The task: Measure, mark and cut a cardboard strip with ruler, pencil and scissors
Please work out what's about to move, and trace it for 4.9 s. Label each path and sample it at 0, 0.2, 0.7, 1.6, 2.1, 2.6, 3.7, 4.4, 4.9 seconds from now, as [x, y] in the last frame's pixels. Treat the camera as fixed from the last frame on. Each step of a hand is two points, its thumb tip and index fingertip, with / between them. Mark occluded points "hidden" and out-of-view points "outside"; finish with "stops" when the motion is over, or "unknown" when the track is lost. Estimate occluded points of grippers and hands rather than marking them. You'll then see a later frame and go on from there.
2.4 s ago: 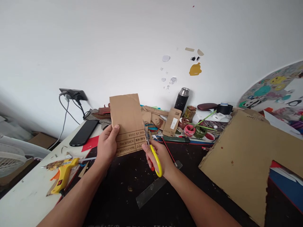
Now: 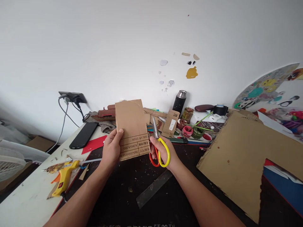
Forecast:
printed cardboard strip: [132, 129] [135, 131] [136, 132] [131, 126] [138, 126] [136, 140] [143, 153] stops
red and yellow scissors: [158, 143] [158, 143] [158, 143] [164, 142] [164, 140] [169, 140] [167, 139] [165, 140] [163, 140]
left hand: [125, 129]/[126, 130] [128, 129]/[129, 131] [128, 130]/[126, 131] [126, 129]/[122, 132] [140, 136]/[139, 138] [122, 125]/[130, 129] unknown
right hand: [150, 136]/[152, 145] [150, 137]/[152, 143] [152, 136]/[152, 144] [153, 136]/[158, 142] [158, 130]/[161, 144] [160, 130]/[165, 143] [156, 132]/[160, 140] [154, 134]/[158, 141] [154, 135]/[158, 141]

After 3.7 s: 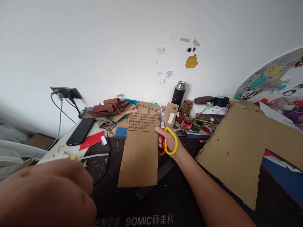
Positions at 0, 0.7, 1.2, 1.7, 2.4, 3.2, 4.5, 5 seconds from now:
printed cardboard strip: [141, 148] [139, 148] [139, 147] [139, 149] [131, 154] [116, 129] hidden [98, 125]
red and yellow scissors: [165, 132] [163, 134] [162, 134] [163, 134] [160, 136] [157, 138] [119, 158] [109, 157]
right hand: [154, 126]/[158, 134] [152, 128]/[157, 135] [152, 129]/[156, 135] [153, 128]/[158, 135] [150, 130]/[155, 138] [148, 131]/[149, 137] [118, 151]/[120, 156] [132, 144]/[133, 141]

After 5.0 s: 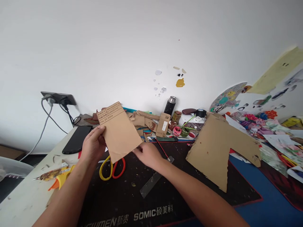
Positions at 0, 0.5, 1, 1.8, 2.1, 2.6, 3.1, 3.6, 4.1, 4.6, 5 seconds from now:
printed cardboard strip: [119, 131] [137, 157] [142, 155] [142, 155] [142, 155] [143, 159] [153, 174] stops
clear plastic ruler: [155, 179] [155, 179] [155, 179] [172, 194] [136, 153] [132, 156] [139, 169] [144, 174] [142, 164] stops
red pencil: [163, 149] [158, 146] [162, 151] [164, 150] [160, 149] [157, 150] [166, 159] [167, 148] [158, 137] stops
left hand: [107, 127]/[107, 127] [133, 145]/[129, 146] [150, 166]/[149, 162] [156, 214]/[162, 202] [136, 160]/[133, 167] [131, 157]/[130, 164] [137, 172]/[138, 178] [137, 171]/[145, 169] [137, 166]/[148, 160] [139, 167]/[144, 164] [138, 168]/[144, 164]
right hand: [132, 149]/[132, 147] [160, 151]/[158, 146] [163, 152]/[158, 146] [164, 146]/[163, 145] [158, 148]/[160, 147] [153, 151]/[152, 152] [162, 157]/[161, 160] [162, 146]/[160, 150] [154, 131]/[151, 140] [158, 131]/[155, 140] [157, 132]/[155, 140]

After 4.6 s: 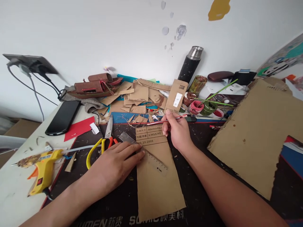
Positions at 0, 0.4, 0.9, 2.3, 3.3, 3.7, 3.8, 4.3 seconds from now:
clear plastic ruler: [143, 152] [145, 152] [140, 160] stops
left hand: [137, 159]/[146, 153] [136, 159]/[146, 153] [132, 164]/[141, 163] [133, 164]/[144, 160] stops

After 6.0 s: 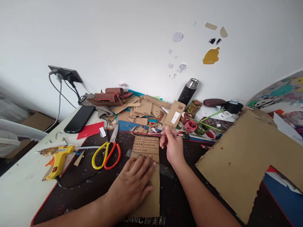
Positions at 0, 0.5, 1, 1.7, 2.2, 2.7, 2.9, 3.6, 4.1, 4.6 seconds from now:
clear plastic ruler: [150, 163] [148, 157] stops
red pencil: [166, 134] [168, 134] [168, 134] [166, 135] [165, 135] [166, 135] [165, 135] [163, 135] [162, 136] [155, 142]
left hand: [152, 183]/[157, 164] [150, 181]/[148, 160] stops
right hand: [166, 126]/[161, 135] [169, 124]/[164, 134] [166, 126]/[162, 135] [162, 127]/[159, 138] [161, 127]/[158, 138] [161, 127]/[159, 137] [161, 126]/[159, 137] [160, 127]/[158, 138] [159, 128]/[157, 139] [151, 134]/[149, 146]

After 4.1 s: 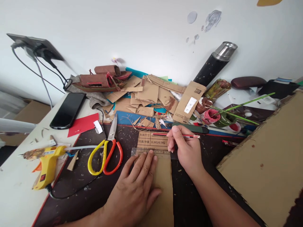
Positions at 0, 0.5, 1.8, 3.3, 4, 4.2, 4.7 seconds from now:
clear plastic ruler: [154, 153] [154, 153] [154, 153] [154, 153] [154, 153] [154, 153] [163, 166]
red pencil: [176, 136] [167, 144] [168, 148] [177, 148] [188, 146] [189, 146] [187, 142]
left hand: [164, 187]/[158, 158] [164, 186]/[158, 158] [164, 186]/[158, 158] [164, 185]/[159, 158] [163, 185]/[159, 158] [163, 185]/[159, 158] [160, 184]/[161, 169]
right hand: [174, 125]/[169, 138] [162, 135]/[159, 148] [160, 140]/[159, 155] [166, 138]/[170, 154] [172, 136]/[183, 154] [173, 136]/[186, 154] [176, 132]/[175, 146]

